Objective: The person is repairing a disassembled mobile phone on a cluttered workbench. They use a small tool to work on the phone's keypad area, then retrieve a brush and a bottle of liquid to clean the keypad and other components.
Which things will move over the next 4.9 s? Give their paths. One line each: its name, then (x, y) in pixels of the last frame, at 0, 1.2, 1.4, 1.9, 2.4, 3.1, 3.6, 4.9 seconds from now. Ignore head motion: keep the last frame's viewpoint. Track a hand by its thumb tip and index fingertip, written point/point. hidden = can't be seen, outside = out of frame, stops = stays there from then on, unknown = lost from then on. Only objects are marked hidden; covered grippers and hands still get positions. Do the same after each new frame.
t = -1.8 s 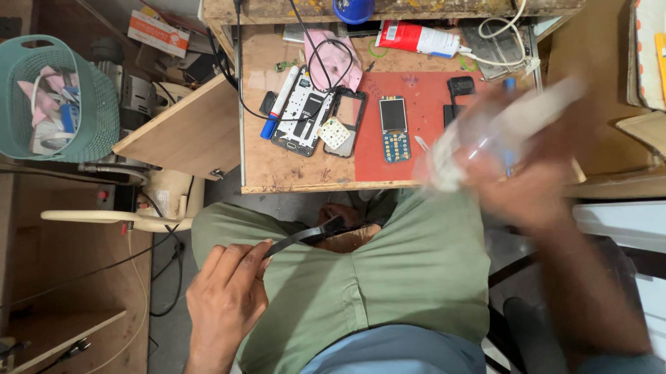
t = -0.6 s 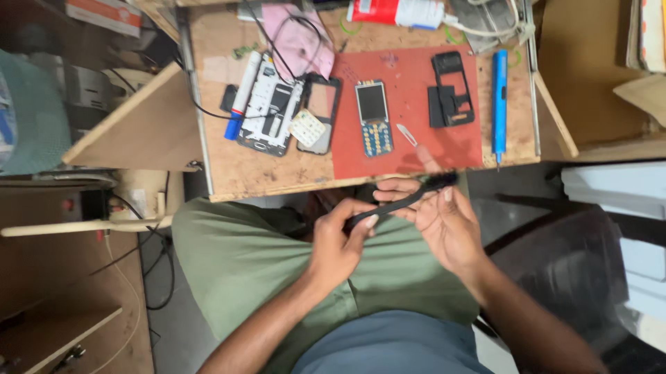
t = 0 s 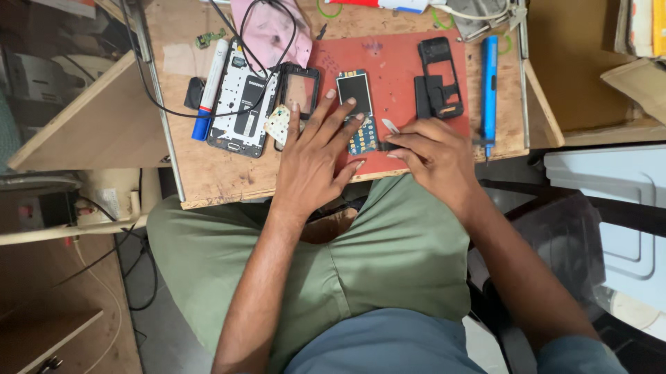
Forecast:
black cleaning brush: (401, 145) (404, 148) (407, 151) (425, 143) (411, 141) (413, 138) (406, 136) (395, 135)
left hand: (361, 164)/(362, 115) (356, 174)/(358, 122) (355, 174)/(357, 122) (354, 175)/(356, 123) (355, 175)/(357, 123) (354, 174)/(365, 136) (354, 174)/(358, 139) (344, 177)/(356, 146)
right hand: (399, 152)/(392, 139) (376, 156)/(365, 147) (385, 157)/(367, 148) (402, 147)/(398, 134) (398, 149)/(391, 140) (398, 139)/(401, 128) (391, 141)/(393, 129) (380, 140)/(381, 130)

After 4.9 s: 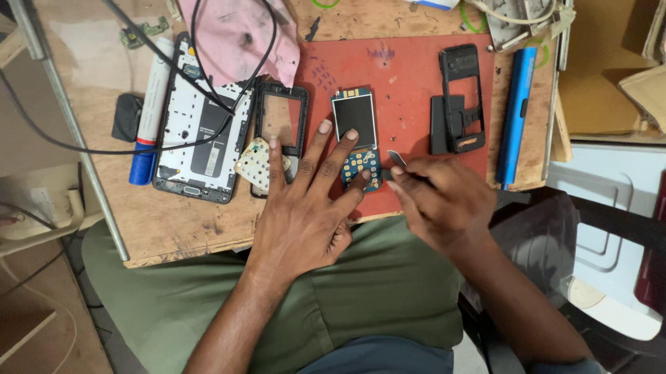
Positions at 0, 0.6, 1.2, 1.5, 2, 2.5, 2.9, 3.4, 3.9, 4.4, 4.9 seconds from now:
black cleaning brush: (412, 178) (424, 171) (428, 173) (418, 195) (413, 196) (418, 179) (425, 179) (424, 178) (390, 202) (406, 202) (430, 201)
left hand: (344, 221)/(360, 181) (346, 224)/(358, 186) (342, 226)/(359, 184) (342, 225)/(361, 181) (344, 225)/(360, 178) (346, 224)/(362, 177) (344, 226)/(360, 179) (341, 223)/(358, 167) (332, 221)/(351, 151) (328, 221)/(348, 148) (333, 229)/(352, 153)
right hand: (391, 177)/(396, 172) (397, 171)/(401, 167) (401, 176)/(397, 167) (399, 196)/(393, 190) (399, 198)/(393, 184) (402, 184)/(398, 179) (403, 183)/(400, 172) (398, 181)/(394, 173) (376, 202)/(366, 195) (379, 208)/(358, 198) (423, 213)/(402, 200)

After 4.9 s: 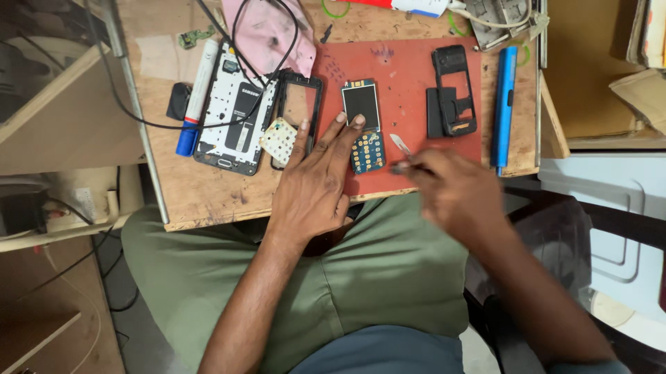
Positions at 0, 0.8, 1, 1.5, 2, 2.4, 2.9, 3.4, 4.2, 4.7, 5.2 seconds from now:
black cleaning brush: (421, 169) (454, 193) (471, 216) (448, 186) (446, 181) (448, 183) (455, 186) (399, 171) (373, 175) (362, 164) (363, 166)
blue phone circuit board with screen: (364, 126) (364, 126) (364, 126) (363, 126) (363, 134) (371, 145) (373, 143) (368, 135) (371, 97) stops
white keypad membrane: (279, 139) (279, 139) (279, 139) (279, 139) (279, 139) (279, 139) (290, 149) (319, 165) (341, 166) stops
left hand: (338, 193)/(353, 122) (342, 196)/(366, 153) (350, 202)/(376, 162) (371, 210)/(385, 176) (373, 214)/(381, 166) (358, 194)/(363, 161) (296, 167)/(272, 144) (319, 173)/(300, 129) (342, 221)/(345, 177) (344, 237)/(341, 183) (342, 244)/(341, 188)
right hand: (417, 182)/(397, 168) (439, 196)/(427, 184) (461, 212)/(461, 198) (432, 182)/(435, 169) (431, 178)/(433, 167) (434, 177)/(436, 168) (441, 181)/(440, 170) (359, 199)/(388, 141) (377, 187)/(361, 167) (378, 193)/(358, 159) (378, 189)/(358, 156)

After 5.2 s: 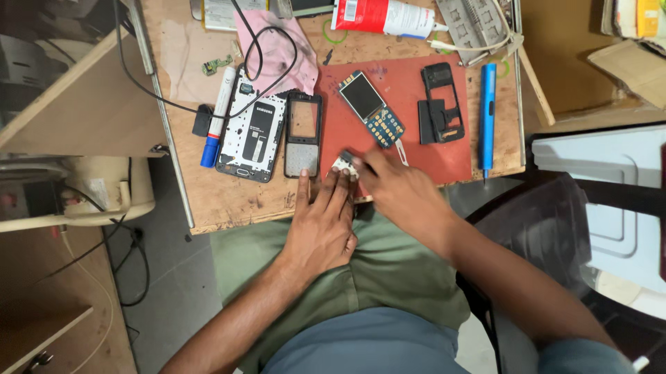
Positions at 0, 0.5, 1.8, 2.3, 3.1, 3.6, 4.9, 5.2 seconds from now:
black cleaning brush: (366, 169) (392, 187) (390, 187) (386, 184) (399, 194) (445, 79) (437, 98) (437, 98)
small scalpel blade: (402, 153) (402, 153) (402, 153) (402, 153) (402, 153) (402, 153) (405, 162) (359, 189)
left hand: (351, 240)/(348, 190) (351, 237)/(351, 181) (345, 239)/(350, 181) (342, 237)/(348, 182) (340, 225)/(350, 181) (339, 216)/(350, 181) (331, 222)/(346, 179) (330, 220)/(346, 188)
right hand: (380, 189)/(362, 161) (401, 203)/(373, 171) (395, 203)/(372, 176) (395, 204)/(374, 174) (416, 211)/(386, 182) (444, 105)/(435, 75) (407, 168)/(411, 160) (367, 194)/(366, 185)

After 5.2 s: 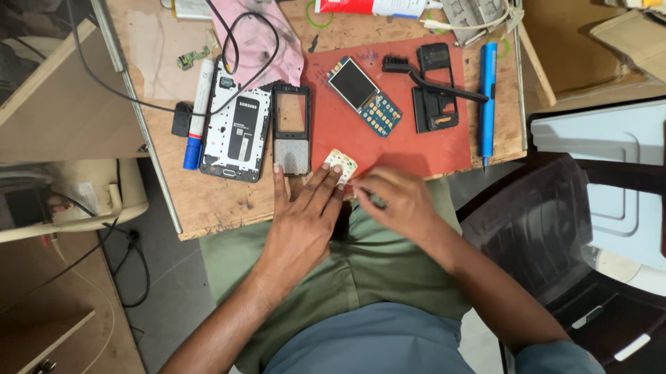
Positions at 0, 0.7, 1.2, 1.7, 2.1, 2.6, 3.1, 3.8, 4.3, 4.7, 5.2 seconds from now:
small scalpel blade: (352, 185) (371, 162) (364, 163) (357, 170) (354, 164) (353, 164) (357, 166) (352, 148) (345, 151) (343, 155) (342, 146)
right hand: (360, 191)/(359, 182) (370, 170)/(378, 170) (362, 167)/(368, 168) (358, 170)/(359, 165) (356, 168)/(358, 163) (355, 168)/(357, 163) (357, 167)/(363, 166) (356, 158)/(358, 150) (350, 157)/(352, 152) stops

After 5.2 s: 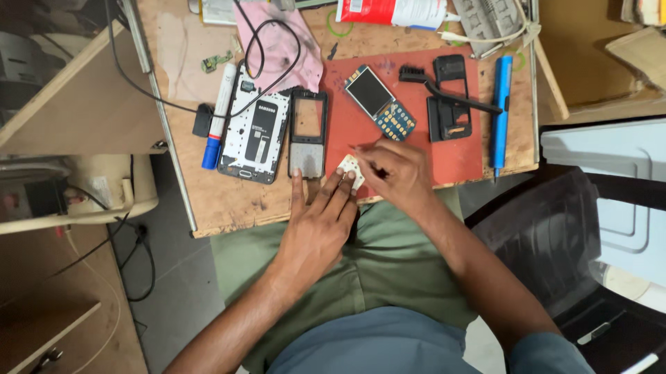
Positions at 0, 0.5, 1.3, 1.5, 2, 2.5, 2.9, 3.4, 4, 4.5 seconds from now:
small scalpel blade: (355, 149) (348, 170) (358, 151) (358, 153) (358, 158) (359, 162) (361, 151) (357, 157) (365, 165) (362, 157)
right hand: (358, 160)/(361, 156) (349, 174)/(351, 169) (365, 161)/(363, 151) (366, 160)/(366, 154) (363, 164)/(365, 162) (361, 168)/(367, 167) (366, 160)/(368, 156) (360, 162)/(359, 155) (366, 172)/(367, 163) (367, 166)/(368, 161)

